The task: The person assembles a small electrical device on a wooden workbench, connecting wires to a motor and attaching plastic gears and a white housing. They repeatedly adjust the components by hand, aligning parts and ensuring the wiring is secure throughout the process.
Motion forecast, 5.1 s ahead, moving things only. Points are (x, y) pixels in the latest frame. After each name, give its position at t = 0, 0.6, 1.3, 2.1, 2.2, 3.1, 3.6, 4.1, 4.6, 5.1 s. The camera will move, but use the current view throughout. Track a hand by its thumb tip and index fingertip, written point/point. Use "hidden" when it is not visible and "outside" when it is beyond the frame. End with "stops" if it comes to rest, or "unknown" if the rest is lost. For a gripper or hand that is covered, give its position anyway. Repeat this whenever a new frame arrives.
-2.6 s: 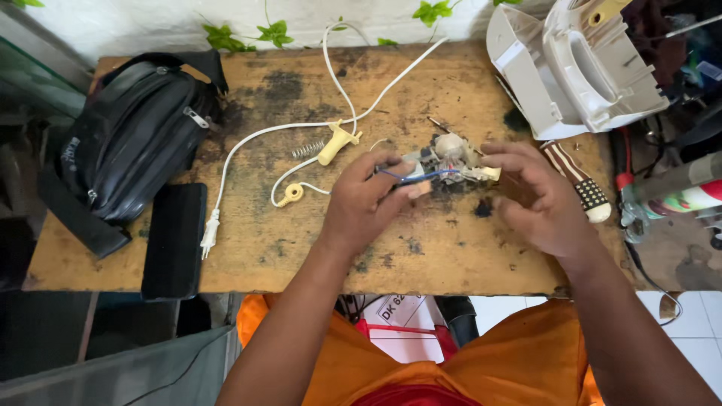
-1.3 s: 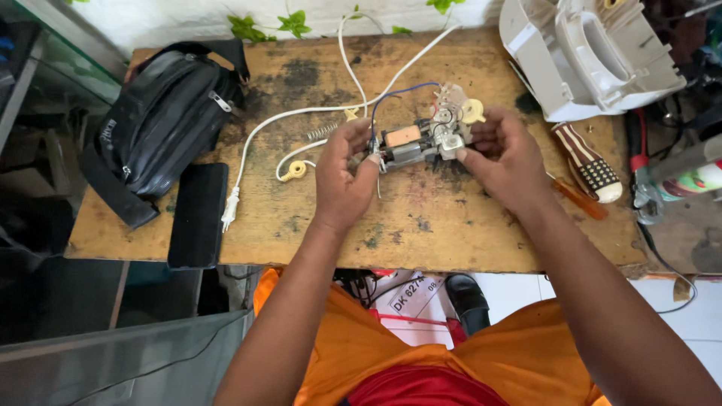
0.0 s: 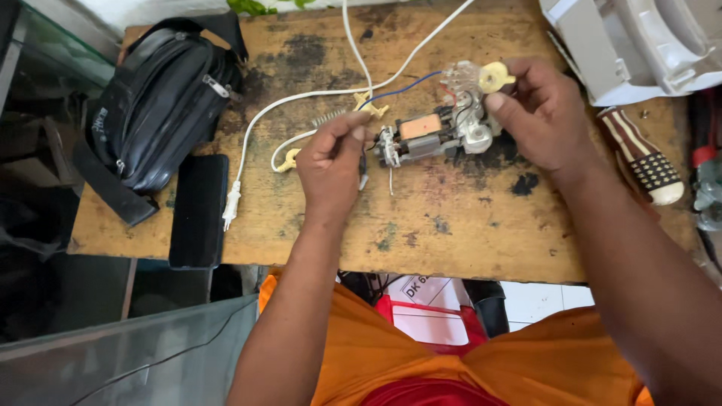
left hand: (360, 128)/(363, 116) (327, 127)/(329, 99) (359, 142)/(359, 135) (377, 127)/(373, 133) (377, 127)/(374, 132) (414, 155)/(382, 95) (414, 163)/(384, 101) (406, 155)/(375, 96) (395, 140)/(373, 90) (391, 127)/(377, 87)
right hand: (491, 99)/(493, 75) (491, 95)/(493, 78) (491, 97)/(492, 87) (491, 98)/(495, 87) (490, 100)/(493, 88) (505, 124)/(502, 103) (488, 167)/(503, 88) (481, 145)/(492, 105) (503, 136)/(500, 118) (498, 133)/(497, 124)

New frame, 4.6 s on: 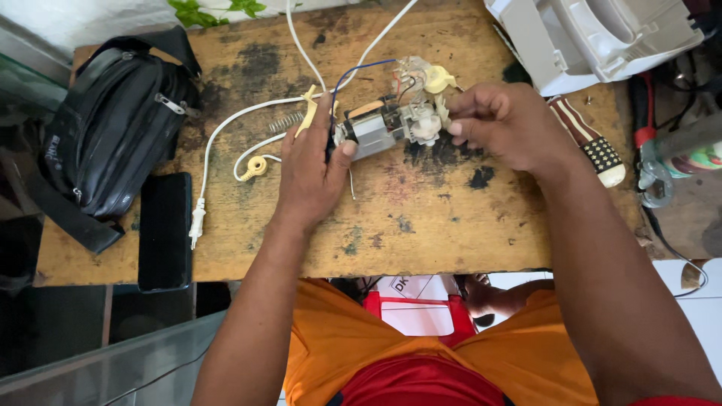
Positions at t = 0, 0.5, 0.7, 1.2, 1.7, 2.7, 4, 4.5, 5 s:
electric motor assembly with gears, switch and wires: (384, 124) (386, 122) (385, 123) (384, 129) (364, 123) (366, 119) (375, 119) (377, 127) (377, 129)
left hand: (349, 144)/(324, 97) (343, 133)/(328, 93) (341, 127)/(330, 90) (333, 118)/(326, 84) (308, 99)/(309, 61) (309, 106)/(298, 66) (325, 109)/(335, 100) (330, 101)/(325, 141) (328, 97)/(328, 135)
right hand: (454, 131)/(451, 114) (449, 129)/(448, 120) (456, 124)/(448, 116) (450, 148)/(451, 132) (429, 148)/(424, 116) (431, 133)/(419, 107) (430, 119)/(431, 93) (433, 118)/(431, 95) (419, 144)/(425, 97)

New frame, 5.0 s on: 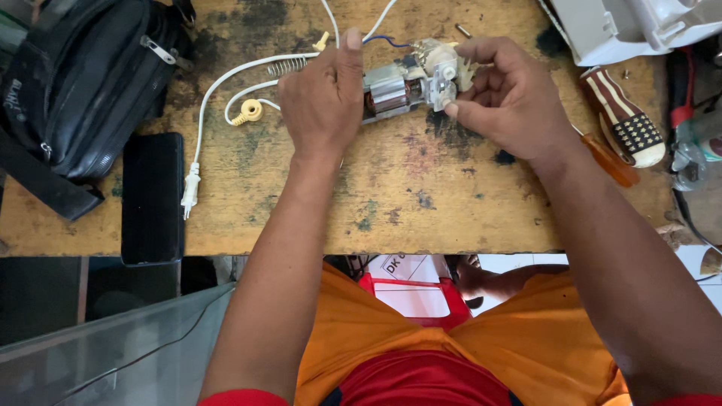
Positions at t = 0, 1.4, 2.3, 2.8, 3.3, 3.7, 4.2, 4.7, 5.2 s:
electric motor assembly with gears, switch and wires: (403, 88) (401, 88) (402, 88) (412, 91) (418, 95) stops
left hand: (354, 43)/(345, 93) (355, 49)/(349, 98) (359, 60)/(355, 84) (375, 94)/(363, 81) (389, 94)/(376, 79) (393, 93)/(382, 77) (401, 99)/(386, 74) (405, 102)/(393, 73) (413, 118)/(385, 76)
right hand: (446, 109)/(458, 55) (451, 78)/(460, 50) (453, 84)/(471, 66) (455, 110)/(468, 115) (466, 112)/(478, 120) (466, 119)/(470, 123) (477, 101)/(485, 84) (463, 97)/(487, 81) (460, 100)/(490, 84)

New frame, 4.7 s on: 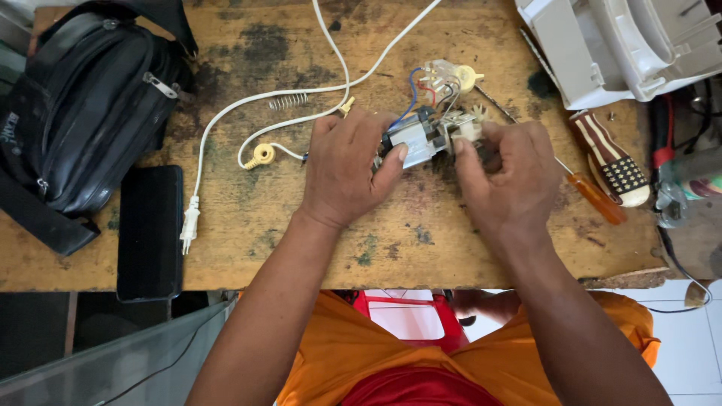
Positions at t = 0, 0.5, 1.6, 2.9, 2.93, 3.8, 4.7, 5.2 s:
left hand: (407, 148)/(395, 120) (414, 163)/(387, 122) (415, 181)/(397, 127) (419, 176)/(387, 136) (417, 172)/(387, 139) (413, 161)/(392, 144) (421, 166)/(392, 137) (416, 170)/(396, 124)
right hand: (461, 140)/(485, 127) (458, 143)/(487, 130) (453, 167)/(483, 153) (463, 153)/(487, 140) (464, 151)/(486, 135) (457, 141)/(480, 136) (456, 148)/(479, 136) (461, 161)/(481, 149)

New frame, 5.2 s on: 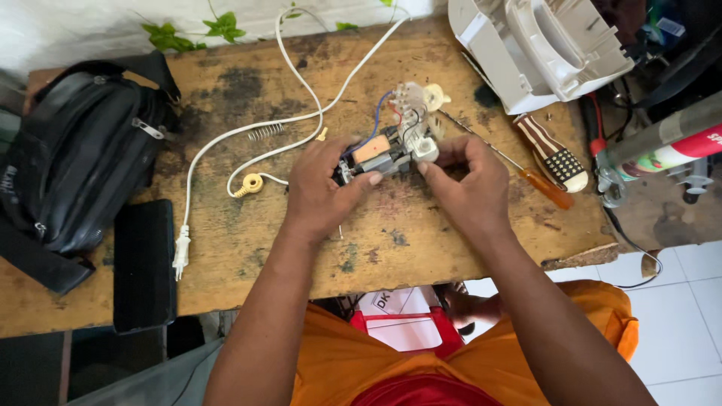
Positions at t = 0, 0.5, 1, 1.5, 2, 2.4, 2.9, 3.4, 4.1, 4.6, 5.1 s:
electric motor assembly with gears, switch and wires: (385, 152) (388, 155) (390, 156) (389, 160) (388, 157) (385, 161) (388, 171) (392, 180) stops
left hand: (381, 178)/(358, 140) (380, 183)/(362, 142) (380, 183)/(363, 143) (380, 183)/(368, 147) (370, 177)/(380, 173) (371, 191)/(375, 185) (369, 177)/(370, 150) (414, 144)/(435, 133) (440, 142)/(446, 133) (431, 143)/(438, 119) (430, 153)/(435, 139)
right hand: (420, 167)/(437, 155) (433, 156)/(437, 153) (452, 144)/(453, 145) (443, 174)/(462, 164) (438, 188)/(456, 176) (428, 186)/(422, 164) (432, 198)/(424, 184) (433, 206)/(425, 189) (436, 203)/(425, 190) (435, 207)/(426, 193) (446, 206)/(430, 192)

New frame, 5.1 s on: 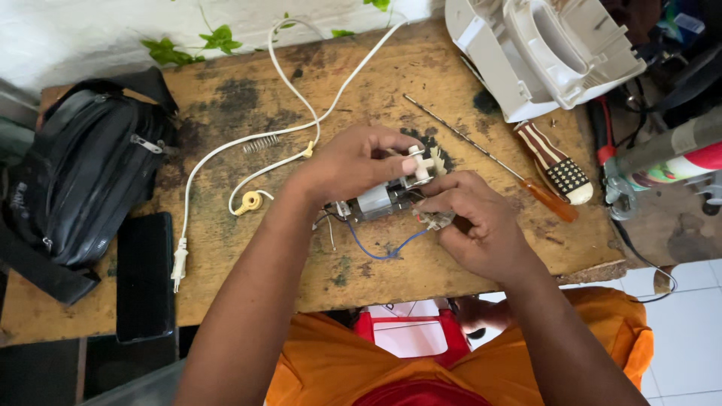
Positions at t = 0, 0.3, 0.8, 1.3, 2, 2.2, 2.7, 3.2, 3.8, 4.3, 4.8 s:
electric motor assembly with gears, switch and wires: (386, 194) (385, 195) (385, 196) (385, 195) (386, 186) (379, 183) (376, 180) (379, 178) (378, 177) (379, 181) (381, 183)
left hand: (420, 169)/(427, 153) (406, 170)/(418, 151) (395, 180)/(404, 160) (396, 173)/(403, 164) (375, 207)/(406, 163) (377, 201)/(397, 152) (378, 187)/(402, 157) (377, 182)/(403, 149) (375, 170)/(398, 143) (376, 182)/(397, 146) (383, 191)/(401, 147)
right hand: (438, 222)/(420, 209) (440, 222)/(420, 210) (449, 185)/(445, 168) (442, 168)/(434, 156) (438, 175)/(444, 153) (431, 167)/(436, 156) (419, 163)/(423, 159) (422, 159)/(427, 148) (416, 164)/(424, 146) (422, 173)/(423, 161) (434, 189)/(420, 179)

